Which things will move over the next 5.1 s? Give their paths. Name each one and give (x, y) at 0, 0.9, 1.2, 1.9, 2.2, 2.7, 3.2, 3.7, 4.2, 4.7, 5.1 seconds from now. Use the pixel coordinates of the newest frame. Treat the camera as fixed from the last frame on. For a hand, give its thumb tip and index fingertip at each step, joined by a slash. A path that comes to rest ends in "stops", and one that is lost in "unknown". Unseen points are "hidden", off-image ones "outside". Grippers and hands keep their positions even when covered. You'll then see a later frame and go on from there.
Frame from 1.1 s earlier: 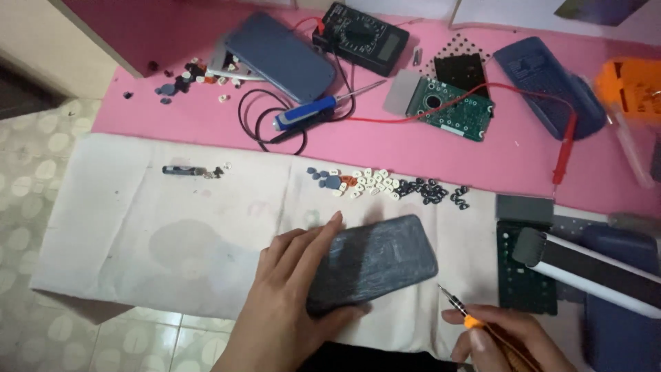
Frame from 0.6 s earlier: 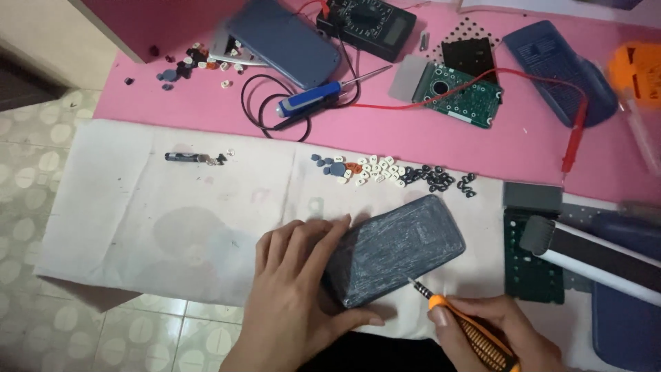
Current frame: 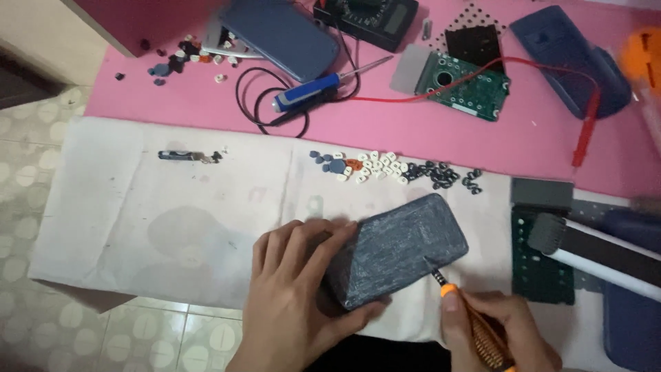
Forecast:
orange and black precision screwdriver: (470, 318) (452, 331) (461, 333) (455, 329) (455, 325) (458, 323) (460, 322) (462, 319) (461, 323) (454, 325) (467, 319)
left hand: (384, 300)/(352, 224) (385, 293)/(354, 221) (384, 294)/(352, 221) (391, 302)/(343, 238) (392, 303)/(342, 239) (391, 300)/(343, 236) stops
right hand: (438, 300)/(448, 301) (438, 317)/(454, 307) (443, 315)/(459, 312) (437, 309)/(444, 313) (441, 305)/(446, 315) (431, 313)/(440, 309) (445, 301)/(452, 308) (447, 297)/(452, 308) (447, 300)/(451, 312) (434, 309)/(444, 310) (425, 315)/(430, 304)

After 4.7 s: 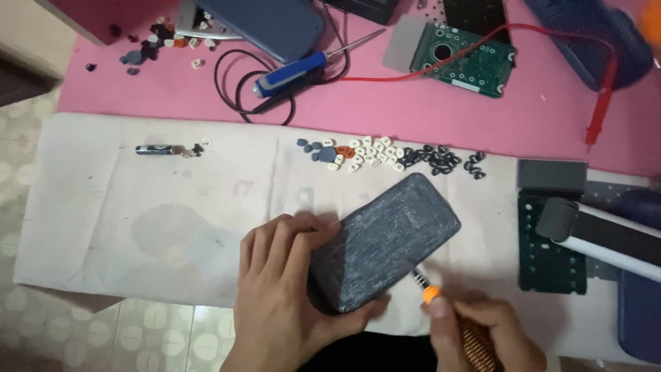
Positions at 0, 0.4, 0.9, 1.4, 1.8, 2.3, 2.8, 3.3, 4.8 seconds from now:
orange and black precision screwdriver: (454, 323) (468, 317) (468, 321) (463, 320) (462, 318) (474, 309) (439, 331) (430, 335) (426, 339)
left hand: (385, 301)/(332, 234) (380, 298)/(329, 230) (378, 297)/(336, 225) (379, 297)/(336, 226) (378, 297)/(336, 226) (380, 299)/(338, 227) (380, 297)/(337, 226) (382, 294)/(340, 225) (367, 295)/(333, 220)
right hand: (432, 307)/(443, 307) (423, 313)/(428, 301) (444, 301)/(451, 303) (419, 321)/(430, 295) (454, 282)/(465, 292) (445, 288)/(452, 292) (409, 329)/(421, 298) (410, 323)/(423, 303) (401, 333)/(420, 325)

